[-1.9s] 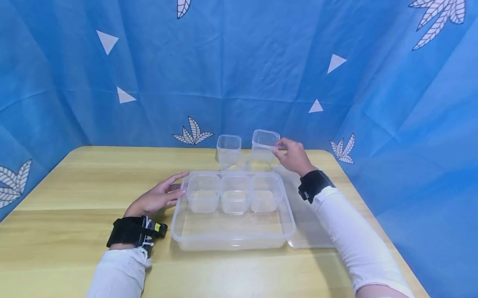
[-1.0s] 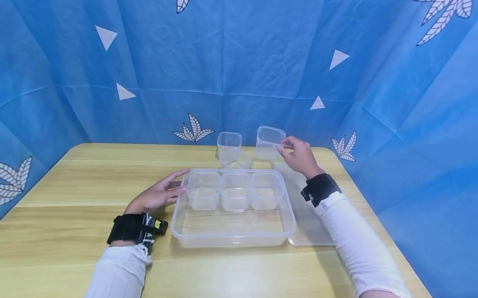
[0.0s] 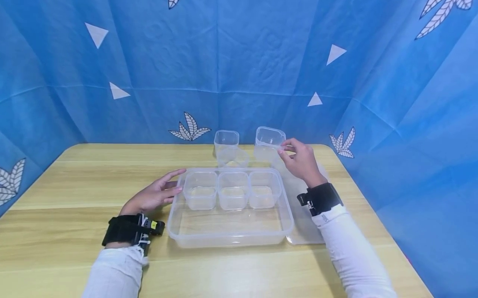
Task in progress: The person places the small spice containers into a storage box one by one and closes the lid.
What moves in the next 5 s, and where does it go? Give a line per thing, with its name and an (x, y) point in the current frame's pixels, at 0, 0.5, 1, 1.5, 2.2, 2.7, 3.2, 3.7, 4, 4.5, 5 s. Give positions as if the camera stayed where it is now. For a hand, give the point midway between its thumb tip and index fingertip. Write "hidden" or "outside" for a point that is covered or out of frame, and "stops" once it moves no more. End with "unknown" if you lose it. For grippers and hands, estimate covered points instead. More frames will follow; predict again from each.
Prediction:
small clear plastic container: (270, 144) (270, 146) (271, 149) (270, 154) (270, 162) (270, 166) (270, 169) (270, 171) (270, 175) (269, 179) (268, 185)
right hand: (276, 148) (278, 152) (279, 155) (280, 161) (280, 171) (279, 174) (280, 178) (281, 181) (281, 184) (281, 188) (281, 193)

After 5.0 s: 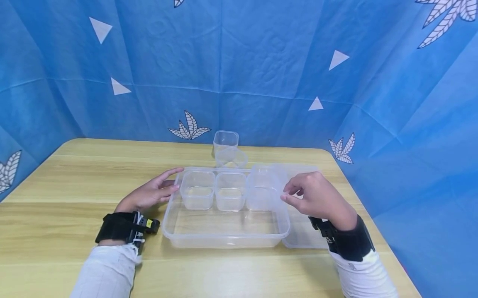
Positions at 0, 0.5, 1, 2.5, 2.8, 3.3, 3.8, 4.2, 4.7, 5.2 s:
small clear plastic container: (266, 187) (266, 193) (268, 198) (266, 208) (264, 212) (263, 215) (263, 216) stops
right hand: (279, 196) (281, 201) (282, 206) (278, 219) (276, 224) (278, 229) stops

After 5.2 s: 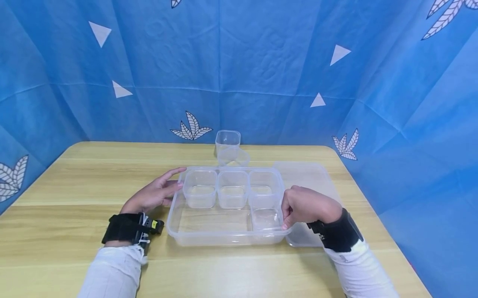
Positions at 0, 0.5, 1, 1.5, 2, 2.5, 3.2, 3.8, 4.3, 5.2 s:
right hand: (282, 229) (281, 228) (278, 193) (278, 189) stops

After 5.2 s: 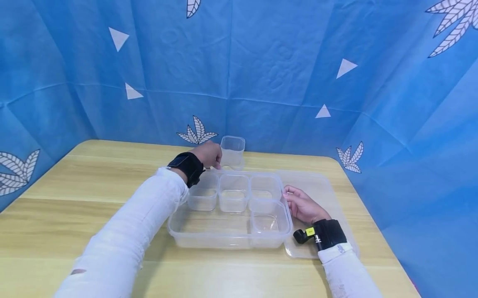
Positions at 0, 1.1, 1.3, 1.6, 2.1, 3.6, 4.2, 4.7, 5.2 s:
small clear plastic container: (234, 164) (229, 160) (229, 159) (228, 158) (227, 158) (227, 152) stops
left hand: (214, 168) (213, 161) (213, 160) (213, 160) (213, 158) (214, 154) stops

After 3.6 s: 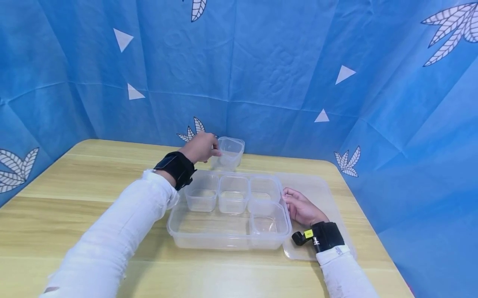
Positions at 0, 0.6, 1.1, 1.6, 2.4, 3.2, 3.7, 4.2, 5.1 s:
small clear plastic container: (228, 154) (230, 153) (231, 151) (230, 152) (228, 153) (225, 158) (225, 161) (224, 164) (222, 170)
left hand: (215, 156) (216, 152) (218, 152) (217, 153) (215, 156) (211, 161) (211, 163) (209, 166) (207, 173)

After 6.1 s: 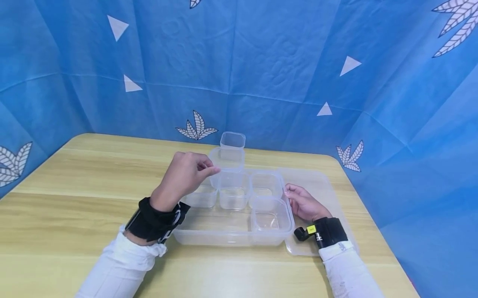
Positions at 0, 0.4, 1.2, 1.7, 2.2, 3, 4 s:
small clear plastic container: (226, 168) (227, 169) (231, 174) (234, 179) (234, 182) (234, 188) (234, 198)
left hand: (210, 172) (212, 173) (215, 177) (217, 182) (218, 186) (218, 191) (221, 196)

